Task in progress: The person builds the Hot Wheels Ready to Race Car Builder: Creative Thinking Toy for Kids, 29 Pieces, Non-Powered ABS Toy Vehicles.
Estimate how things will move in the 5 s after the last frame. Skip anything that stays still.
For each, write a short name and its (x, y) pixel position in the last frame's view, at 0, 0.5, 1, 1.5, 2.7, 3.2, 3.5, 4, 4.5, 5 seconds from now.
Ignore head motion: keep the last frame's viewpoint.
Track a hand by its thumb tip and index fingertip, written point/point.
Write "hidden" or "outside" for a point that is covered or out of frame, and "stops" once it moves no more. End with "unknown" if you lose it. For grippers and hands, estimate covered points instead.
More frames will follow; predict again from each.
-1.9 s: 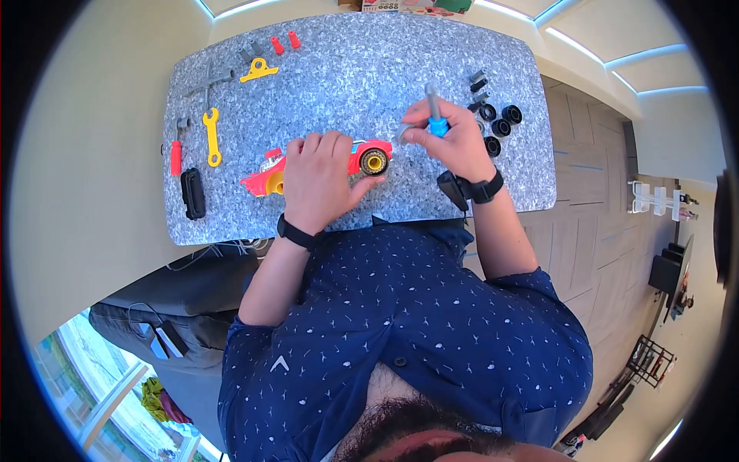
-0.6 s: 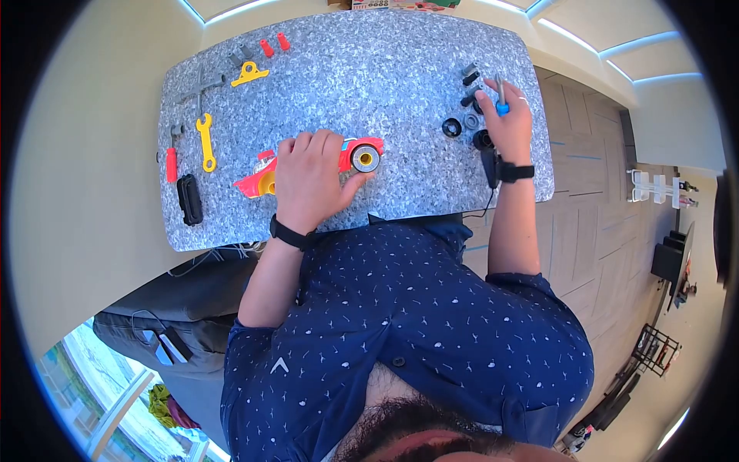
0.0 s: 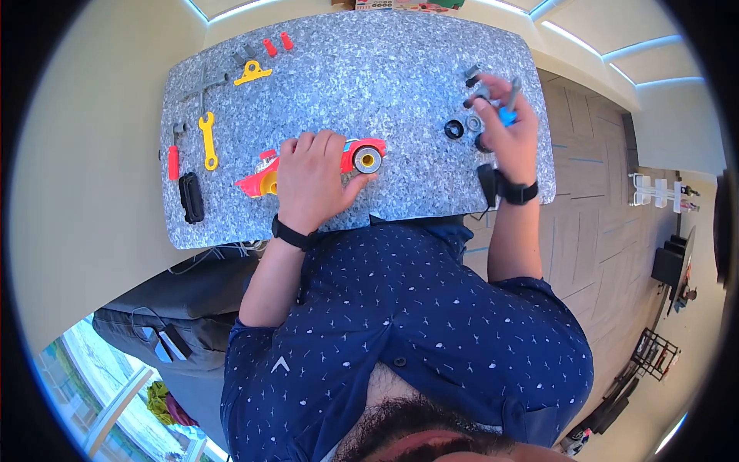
blue-handled screwdriver: (508, 111) (405, 162) (421, 160) (387, 163) (377, 167) (378, 172) (383, 182) (383, 183) (385, 191) (387, 190)
gray screw: (482, 91) (370, 161) (370, 165) (363, 161) hidden hidden hidden hidden hidden hidden
left hand: (367, 175)/(342, 144) (363, 177)/(342, 145) (370, 182)/(345, 141) (375, 176)/(352, 134) (371, 174)/(377, 154) (371, 176)/(377, 157) (369, 174)/(377, 157) (368, 174)/(378, 159) (369, 175)/(380, 162) (371, 180)/(374, 147)
right hand: (474, 106)/(477, 84) (385, 167)/(373, 146) (415, 171)/(410, 136) (385, 175)/(371, 143) (365, 207)/(378, 185) (376, 208)/(373, 176) (372, 221)/(374, 179) (376, 214)/(379, 176) (377, 205)/(366, 181) (375, 210)/(367, 181)

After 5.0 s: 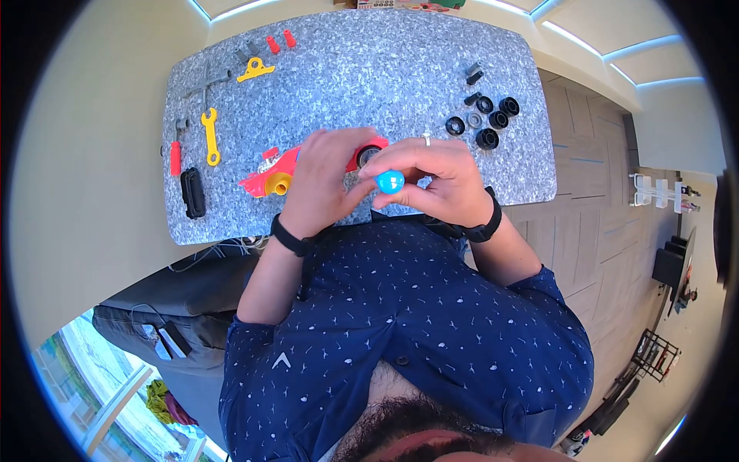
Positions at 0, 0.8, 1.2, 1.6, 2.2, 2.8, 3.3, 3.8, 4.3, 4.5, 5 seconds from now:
red toy car: (314, 164) (318, 157) (314, 152) (322, 147) (373, 140) (370, 144) (369, 145) (370, 144) (362, 145) (360, 146) (364, 141)
blue-handled screwdriver: (389, 181) (501, 117) (519, 115) (496, 144) (388, 173) (490, 130) (463, 128) (469, 134) (370, 161) (364, 163) (379, 166)
gray wheel rim: hidden (368, 149) (361, 134) (369, 130) (425, 128) (424, 128) (426, 128) (424, 127) stops
gray screw: hidden (368, 149) (361, 134) (369, 130) (428, 127) stops
large black wheel: (487, 139) (487, 139) (487, 139) (486, 139) (349, 165) (338, 167) (340, 167) (337, 167) (323, 176) (320, 177) (327, 170)
black wheel rim: (455, 126) (455, 126) (455, 126) (455, 126) (455, 126) (455, 126) (452, 127) (436, 132) (330, 175) (329, 175) (336, 169)
left hand: (374, 174)/(376, 140) (305, 181)/(295, 140) (290, 185)/(273, 148) (297, 184)/(277, 150) (337, 178)/(328, 143) (338, 180)/(327, 146) (343, 183)/(327, 148) (354, 188)/(330, 147) (350, 188)/(331, 152) stops
right hand: (377, 201)/(370, 172) (502, 104)/(496, 93) (501, 113)/(506, 100) (482, 154)/(487, 127) (360, 190)/(347, 147) (462, 128)/(470, 109) (450, 136)/(452, 118) (440, 136)/(446, 121) (346, 171)/(347, 157) (342, 174)/(343, 158) (353, 177)/(355, 158)

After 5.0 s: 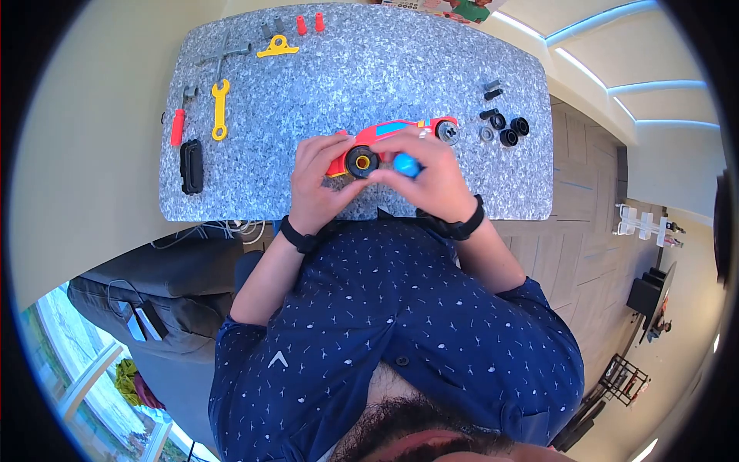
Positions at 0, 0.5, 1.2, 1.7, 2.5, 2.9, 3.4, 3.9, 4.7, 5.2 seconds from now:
red toy car: (389, 139) (395, 141) (395, 139) (398, 148) stops
blue-handled screwdriver: (405, 165) (487, 133) (403, 164) (422, 147) (380, 165) (380, 157) (390, 152) (375, 163) (378, 147) (501, 140)
gray wheel rim: (447, 132) (450, 136) (450, 137) hidden hidden hidden hidden hidden hidden (456, 143)
black screw: (488, 113) (485, 115) (367, 166) (365, 165) hidden hidden hidden hidden hidden (367, 167)
left hand: (365, 180)/(354, 141) (365, 179)/(355, 140) (365, 181)/(358, 140) (385, 177)/(374, 137) (365, 174)/(367, 156) (365, 173)/(367, 150) (366, 165)/(367, 141) (360, 169)/(370, 159) (360, 170)/(374, 166) (360, 184)/(356, 125)
right hand: (377, 172)/(382, 154) (473, 129)/(484, 109) (374, 175)/(359, 163) (398, 158)/(385, 136) (370, 181)/(365, 152) (376, 175)/(373, 149) (372, 158)/(368, 138) (377, 167)/(365, 150) (380, 163)/(365, 158) (502, 114)/(491, 100)

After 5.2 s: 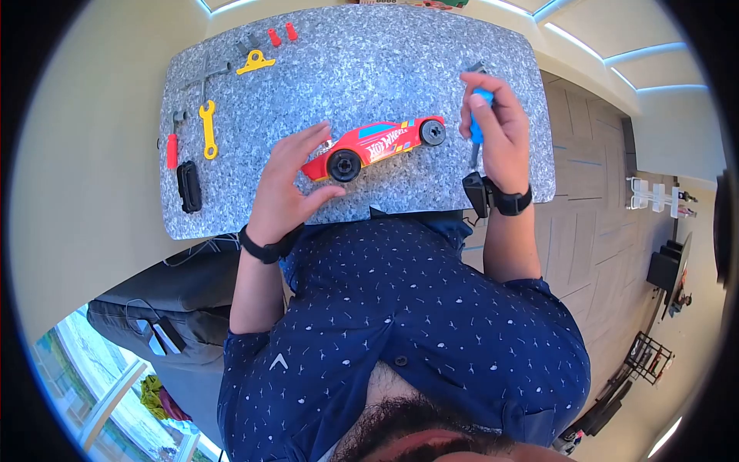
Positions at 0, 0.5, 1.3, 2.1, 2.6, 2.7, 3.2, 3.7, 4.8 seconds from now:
red toy car: (374, 144) (377, 145) (365, 134) (346, 124) (338, 113) (335, 113) (337, 122) (345, 125) (345, 132)
blue-handled screwdriver: (478, 122) (459, 155) (439, 148) (456, 136) (510, 124) (507, 125) (477, 136) (411, 173) (484, 117)
small black wheel: (500, 120) (500, 120) (500, 120) (500, 120) (501, 118) (499, 120) (456, 130) (373, 179) (344, 186)
left hand: (341, 186)/(328, 129) (334, 178)/(320, 146) (306, 144)/(313, 100) (373, 201)/(345, 131) (315, 175)/(320, 118) (310, 177)/(317, 120) (348, 190)/(314, 109) (355, 201)/(318, 119) (350, 204)/(321, 125)
right hand: (475, 95)/(462, 82) (446, 119)/(434, 121) (414, 156)/(422, 137) (436, 140)/(447, 120) (493, 127)/(505, 110) (491, 129)/(501, 111) (448, 147)/(454, 120) (381, 200)/(368, 165) (474, 117)/(477, 105)

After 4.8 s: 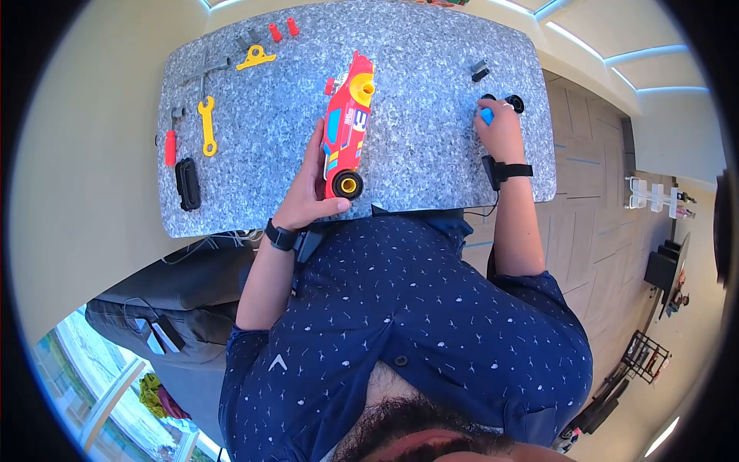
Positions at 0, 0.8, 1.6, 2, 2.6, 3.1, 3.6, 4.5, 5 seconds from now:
blue-handled screwdriver: (486, 115) (392, 175) (386, 185) (383, 183) (478, 80) (491, 87) (391, 175) (405, 189) (413, 183)
gray screw: (478, 66) (478, 66) (478, 66) (478, 66) (473, 67) (467, 68) (358, 186) (365, 189) (366, 184)
right hand: (477, 115)/(480, 104) (368, 188)/(372, 175) (361, 204)/(349, 179) (353, 205)/(351, 178) (457, 81)/(477, 57) (459, 80)/(465, 54) (365, 186)/(355, 178) (418, 205)/(422, 185) (413, 190)/(416, 156)

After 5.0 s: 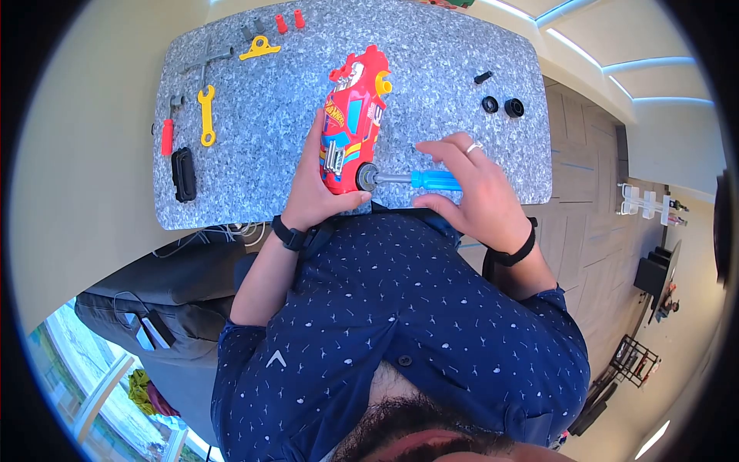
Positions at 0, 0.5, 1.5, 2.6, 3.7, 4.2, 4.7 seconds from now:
blue-handled screwdriver: (420, 179) (419, 182) (421, 183) (418, 186) (509, 93) (439, 111) (432, 112)
small black wheel: (365, 177) (366, 176) hidden (368, 179) (327, 174) (326, 179) (330, 184)
gray wheel rim: (368, 177) (370, 176) hidden (371, 179) (328, 174) (326, 180) (330, 184)
gray screw: (373, 178) (373, 177) (375, 179) (373, 180) (330, 174) (328, 179) (330, 184)
large black wheel: (514, 107) (514, 107) (514, 107) (514, 107) (479, 81) (402, 103) (401, 107)
right hand: (420, 186)/(424, 152) (426, 192)/(429, 154) (417, 195)/(417, 161) (415, 200)/(416, 181) (474, 94)/(479, 77) (401, 129)/(401, 86) (407, 130)/(396, 95)

